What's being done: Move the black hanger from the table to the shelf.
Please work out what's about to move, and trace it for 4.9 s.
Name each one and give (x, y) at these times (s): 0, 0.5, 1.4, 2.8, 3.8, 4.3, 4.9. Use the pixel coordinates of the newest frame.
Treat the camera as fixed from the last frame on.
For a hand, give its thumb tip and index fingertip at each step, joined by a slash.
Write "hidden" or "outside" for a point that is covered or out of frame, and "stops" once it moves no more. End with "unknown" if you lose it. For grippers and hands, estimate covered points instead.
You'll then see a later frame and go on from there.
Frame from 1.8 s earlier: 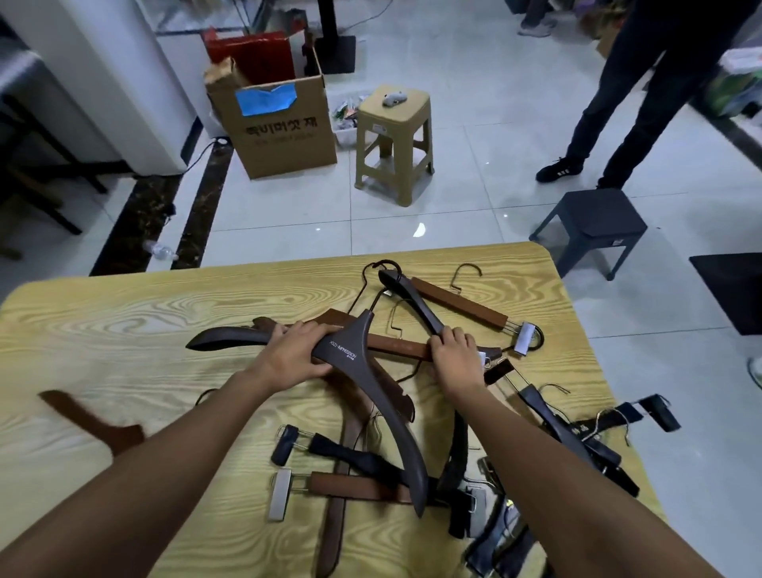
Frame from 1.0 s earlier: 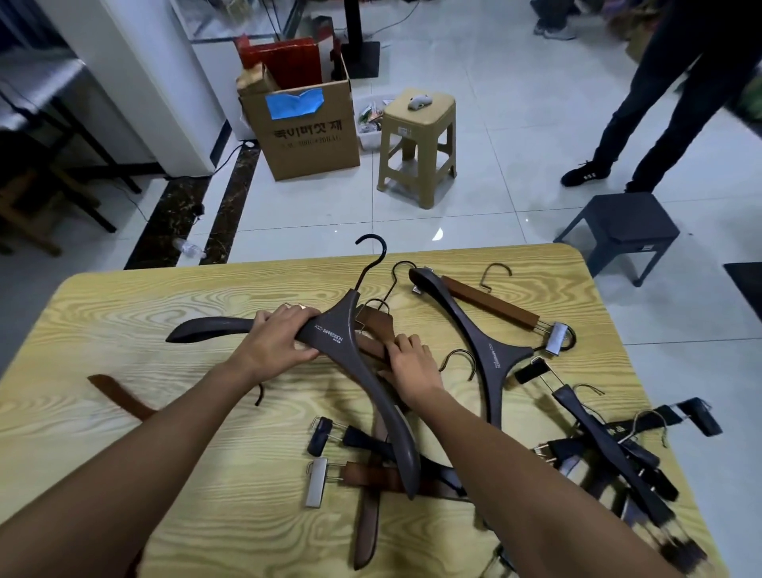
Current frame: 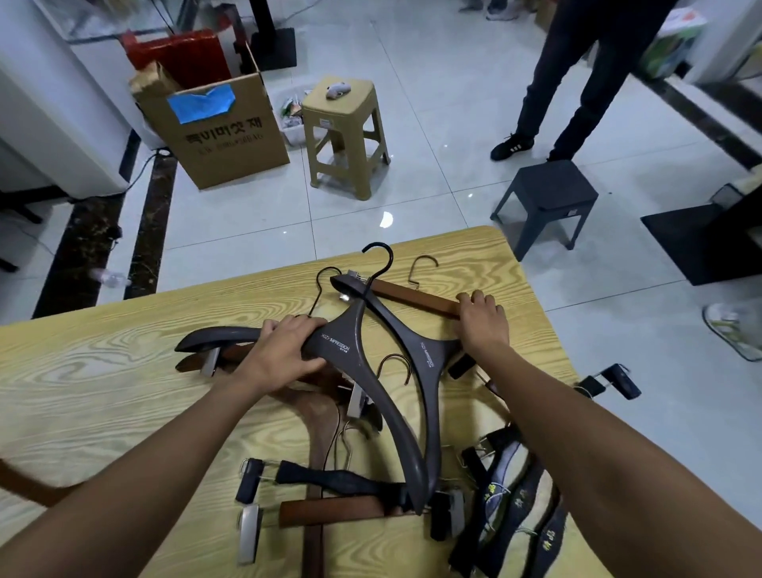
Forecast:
black suit hanger: (339, 340) (351, 320) (340, 319) (334, 344) (242, 346) outside hidden
black suit hanger: (429, 355) (429, 355) (429, 355) (431, 318) (337, 297) (118, 295) outside
wooden trouser hanger with metal clips: (417, 299) (411, 280) (400, 262) (414, 278) (414, 278) (414, 278) hidden
left hand: (327, 355)/(327, 316) (339, 333)/(338, 299) (330, 331)/(327, 298) (321, 360)/(320, 319) (227, 375)/(211, 320) outside unknown
right hand: (465, 320)/(465, 299) (467, 282)/(460, 273) (456, 261)/(449, 255) (441, 341)/(445, 338) (359, 332)/(379, 315) (105, 350)/(138, 310) outside

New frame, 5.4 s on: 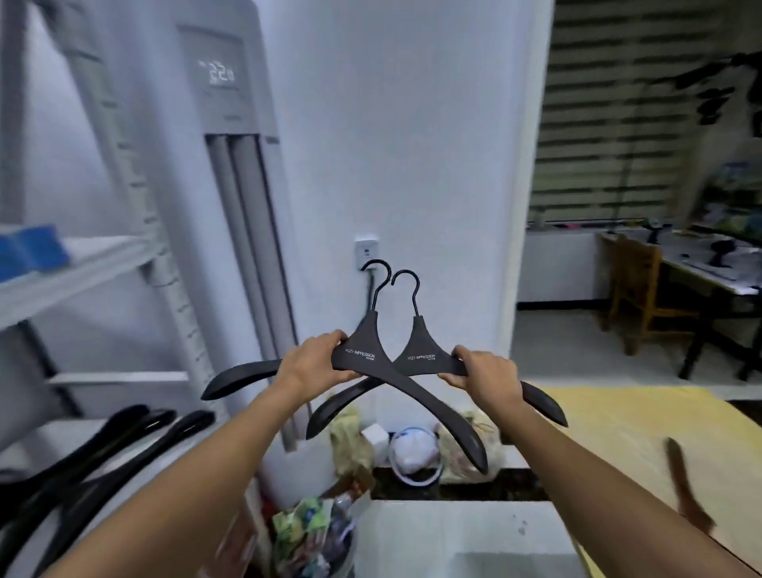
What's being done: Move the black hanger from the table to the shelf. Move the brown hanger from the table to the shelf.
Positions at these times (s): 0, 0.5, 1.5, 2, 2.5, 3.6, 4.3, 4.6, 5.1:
black suit hanger: (363, 352) (189, 454) hidden hidden outside outside outside outside hidden
black suit hanger: (421, 354) (281, 407) outside outside outside outside outside outside hidden
left hand: (365, 367)/(349, 342) (195, 466)/(161, 438) unknown
right hand: (438, 371)/(458, 358) (304, 415)/(320, 390) outside outside outside outside outside (227, 463)/(219, 425) (482, 432)/(473, 403)

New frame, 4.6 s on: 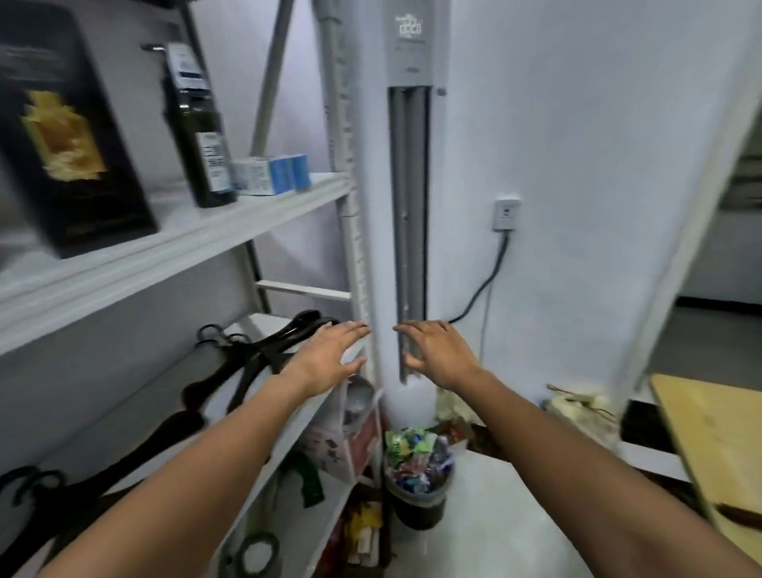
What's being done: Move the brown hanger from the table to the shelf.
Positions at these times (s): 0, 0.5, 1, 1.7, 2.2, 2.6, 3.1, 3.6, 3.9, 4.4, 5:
brown notched wooden hanger: (744, 517) (744, 517) (744, 517) (744, 517) (744, 517) outside outside outside outside outside outside
left hand: (366, 356)/(371, 324) (592, 363)/(601, 335) outside outside outside outside outside outside outside outside outside
right hand: (403, 350)/(396, 323) (635, 384)/(627, 357) outside outside outside outside outside outside outside outside outside

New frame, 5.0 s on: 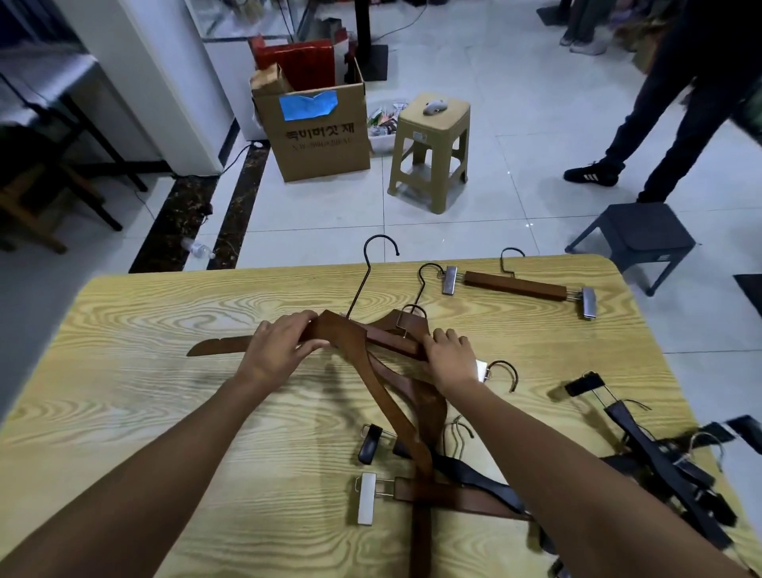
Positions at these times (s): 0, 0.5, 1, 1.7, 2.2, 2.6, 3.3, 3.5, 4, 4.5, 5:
brown notched wooden hanger: (342, 333) (356, 319) (379, 322) (368, 316) (343, 319) (284, 308) (93, 369) outside outside hidden hidden
dark brown notched wooden hanger: (402, 323) (402, 323) (402, 323) (409, 324) (396, 311) (379, 286) (212, 293) (142, 351) outside hidden hidden
wooden trouser hanger with metal clips: (402, 344) (457, 303) (501, 320) (501, 325) (501, 325) (501, 325) (501, 325) (501, 325) hidden hidden hidden
left hand: (327, 338)/(314, 315) (339, 322)/(325, 297) (365, 329)/(351, 307) (354, 323)/(342, 302) (332, 326)/(319, 302) (275, 316)/(259, 291) (89, 382)/(48, 359) outside unknown
right hand: (430, 356)/(427, 338) (479, 321)/(485, 307) (528, 334)/(526, 314) (428, 362)/(439, 348) (425, 343)/(433, 326) (398, 309)/(421, 303) (239, 312)/(282, 305) (181, 369)/(222, 347) outside unknown

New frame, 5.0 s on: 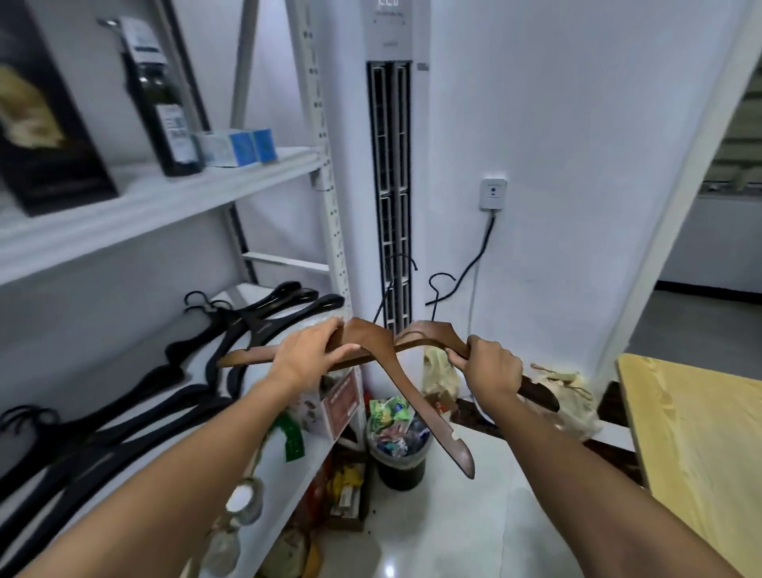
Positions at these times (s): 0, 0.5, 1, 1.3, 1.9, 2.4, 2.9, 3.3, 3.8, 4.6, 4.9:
brown notched wooden hanger: (369, 335) (218, 393) outside outside outside outside outside outside outside outside outside
dark brown notched wooden hanger: (430, 331) (297, 362) (118, 451) outside outside outside outside outside outside outside outside
left hand: (358, 340)/(344, 324) (202, 405)/(182, 388) outside outside outside outside outside outside outside outside outside
right hand: (448, 350)/(473, 355) (330, 376)/(350, 375) (163, 452)/(204, 434) (10, 539)/(74, 498) outside outside outside outside outside outside outside

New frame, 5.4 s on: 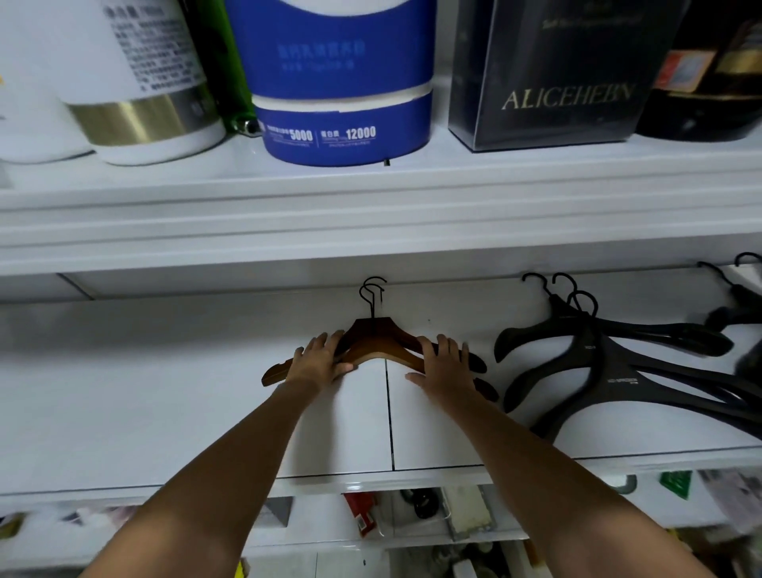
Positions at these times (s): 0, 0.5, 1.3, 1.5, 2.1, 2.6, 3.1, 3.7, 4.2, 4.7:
left hand: (351, 361)/(340, 329) (400, 346)/(403, 314) outside outside unknown
right hand: (408, 371)/(422, 337) (460, 356)/(464, 328) outside outside unknown

